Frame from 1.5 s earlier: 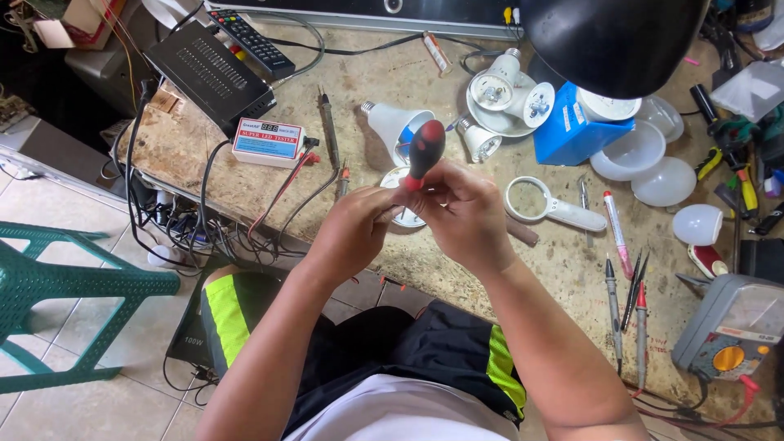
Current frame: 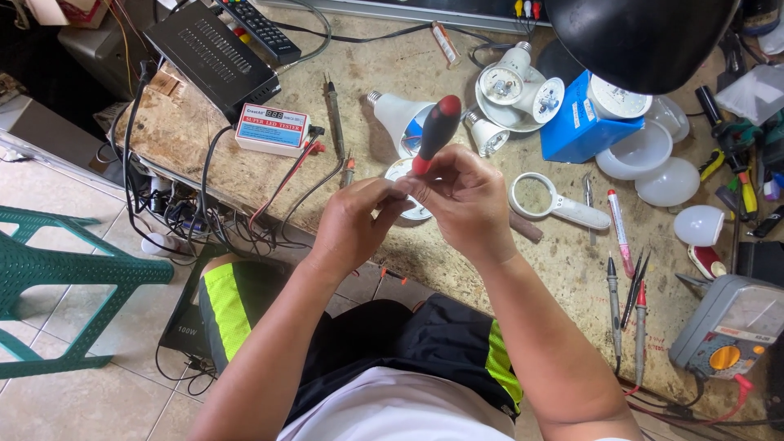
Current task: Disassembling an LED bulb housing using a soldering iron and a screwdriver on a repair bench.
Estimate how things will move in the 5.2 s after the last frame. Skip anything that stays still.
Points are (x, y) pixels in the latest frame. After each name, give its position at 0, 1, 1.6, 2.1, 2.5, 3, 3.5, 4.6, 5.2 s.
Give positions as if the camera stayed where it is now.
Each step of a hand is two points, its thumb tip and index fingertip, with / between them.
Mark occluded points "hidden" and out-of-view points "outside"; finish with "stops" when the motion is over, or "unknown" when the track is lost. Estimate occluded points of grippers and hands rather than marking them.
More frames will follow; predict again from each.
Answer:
red and black screwdriver: (428, 149) (530, 127) (456, 104) (423, 76) (427, 75) (427, 80) (429, 77) (412, 72) (410, 74)
left hand: (407, 202)/(407, 201) (464, 195)/(475, 178) (425, 157)/(436, 151) (406, 155)/(408, 147) (403, 155)/(407, 145) (448, 202)/(392, 146) (447, 219)/(394, 158) stops
right hand: (405, 181)/(415, 167) (498, 159)/(511, 142) (436, 129)/(447, 102) (402, 101)/(449, 0) (406, 99)/(452, 6) (403, 91)/(444, 14) (417, 35)/(456, 15) (420, 32)/outside (398, 50)/outside

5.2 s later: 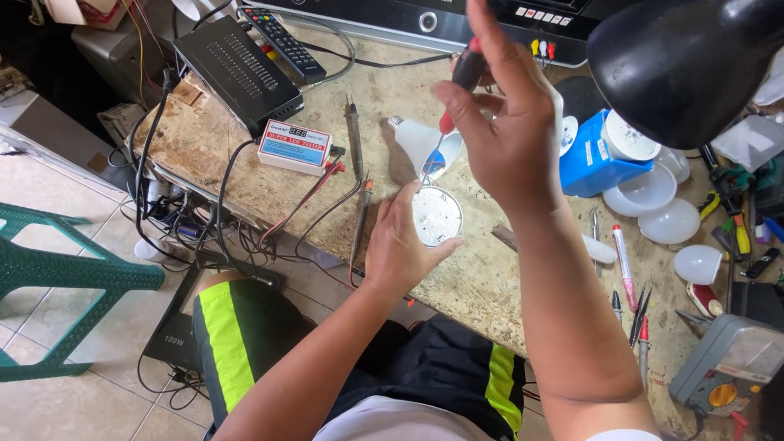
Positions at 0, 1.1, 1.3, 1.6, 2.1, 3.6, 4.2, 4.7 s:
red and black screwdriver: (453, 110) (460, 104) (475, 101) (489, 108) (491, 144) (472, 135) (463, 120) (447, 112)
left hand: (460, 244)/(413, 182) (455, 241)/(413, 179) (458, 240)/(413, 178) (439, 213)/(410, 180) (440, 220)/(403, 177) (423, 222)/(401, 178) stops
right hand: (442, 86)/(483, 11) (426, 140)/(441, 132) (444, 133)/(445, 129) (454, 143)/(451, 137) (457, 167)/(456, 157) (442, 162)/(439, 148) (429, 155)/(429, 152) (423, 153)/(428, 152)

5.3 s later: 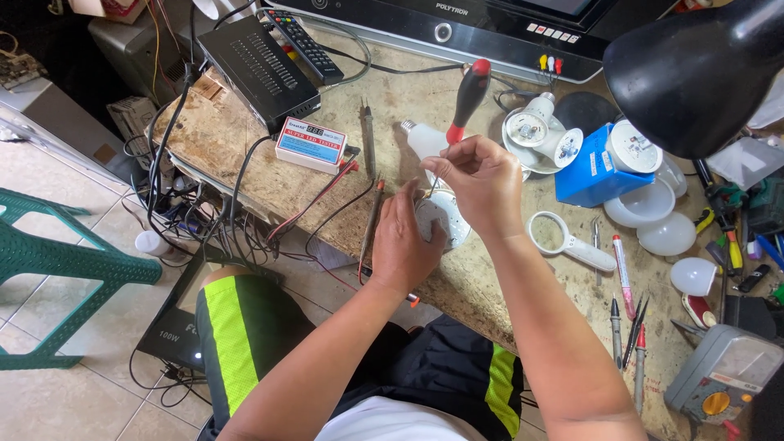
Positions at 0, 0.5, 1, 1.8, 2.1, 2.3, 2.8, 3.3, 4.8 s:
red and black screwdriver: (459, 124) (457, 118) (492, 105) (468, 116) (481, 112) (497, 120) (544, 142) (680, 264) (647, 272)
round white LED board: (442, 220) (442, 218) (445, 223) (445, 222) (446, 219) (446, 219) (463, 225) (463, 225) (450, 217)
left hand: (433, 225)/(416, 180) (434, 227)/(414, 180) (437, 230)/(422, 179) (436, 228)/(418, 181) (435, 226)/(417, 182) (440, 219)/(427, 185) (474, 207)/(480, 202) (469, 195)/(484, 184) (454, 239)/(443, 171)
right hand: (427, 162)/(445, 157) (427, 159)/(437, 154) (456, 150)/(449, 146) (440, 155)/(439, 153) (455, 154)/(448, 150) (468, 161)/(464, 157) (515, 174)/(517, 174) (619, 270)/(615, 259) (651, 299)/(678, 285)

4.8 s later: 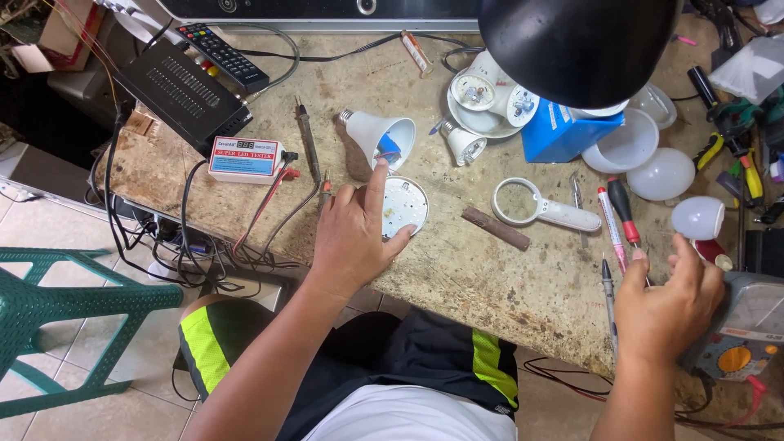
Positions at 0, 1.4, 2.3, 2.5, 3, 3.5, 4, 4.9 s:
round white LED board: (398, 207) (398, 206) (416, 164) (418, 163) (419, 168) (401, 206) (384, 212) (389, 229)
round finned metal heat sink: hidden hidden (398, 207) (396, 208) (457, 243) stops
left hand: (411, 228)/(381, 161) (380, 187)/(355, 168) (415, 229)/(378, 183) (411, 226)/(374, 185) (471, 268)/(452, 229) (373, 203)/(358, 191) (353, 214)/(353, 193) (366, 253)/(359, 210)
right hand: (644, 255)/(673, 235) (414, 232)/(425, 175) (445, 157)/(442, 155) (447, 158)/(443, 155) (449, 164)/(444, 161) (432, 226)/(425, 217) (434, 212)/(431, 196) (436, 220)/(440, 186)

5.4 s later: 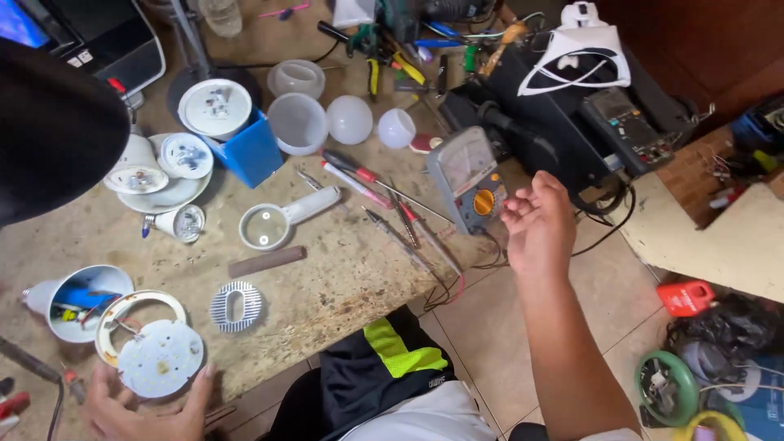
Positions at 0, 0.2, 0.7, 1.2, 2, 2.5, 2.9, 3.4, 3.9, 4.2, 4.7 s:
round white LED board: (160, 358) (161, 355) (159, 358) (161, 357) (148, 383) stops
dark grey soldering iron: (514, 129) (514, 129) (513, 133) (514, 133) (272, 323) (219, 340) stops
left hand: (208, 364)/(98, 365) (213, 352)/(103, 361) (205, 351)/(92, 365) (205, 350)/(95, 365) (203, 364)/(78, 410) (206, 361)/(87, 403) (203, 360)/(88, 404) (203, 361)/(94, 397) stops
right hand: (531, 183)/(532, 178) (520, 163)/(521, 154) (500, 169)/(511, 155) (525, 147)/(503, 152) (300, 320)/(299, 309) (239, 339)/(241, 327) (244, 337)/(245, 322) (236, 338)/(235, 324) stops

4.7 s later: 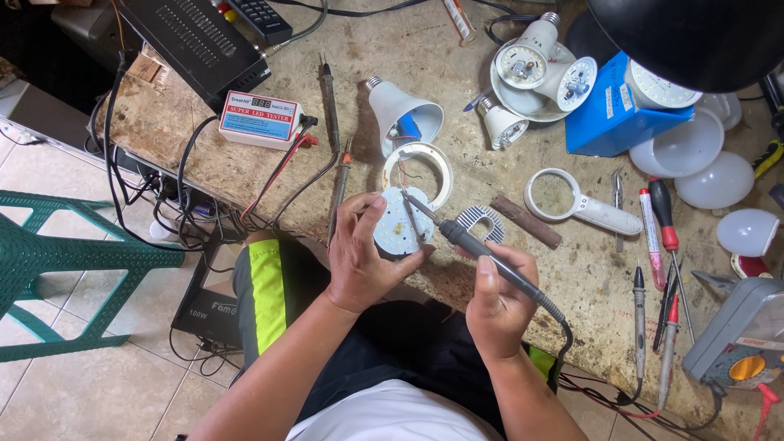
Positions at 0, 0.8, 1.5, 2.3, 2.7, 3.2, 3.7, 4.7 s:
round white LED board: (402, 220) (402, 221) (401, 220) (401, 222) (401, 222) (406, 222) (427, 242) (405, 221)
dark grey soldering iron: (478, 250) (480, 251) (478, 251) (480, 253) (479, 255) (505, 247) outside outside
left hand: (427, 241)/(381, 200) (426, 242)/(383, 200) (426, 241)/(382, 200) (425, 242)/(383, 202) (425, 241)/(386, 203) (438, 248)/(376, 216) (447, 275)/(404, 210) (425, 250)/(375, 196)
right hand: (483, 257)/(485, 245) (487, 261)/(489, 248) (491, 264)/(495, 252) (485, 262)/(488, 251) (487, 263)/(489, 254) (510, 274)/(521, 259) outside outside

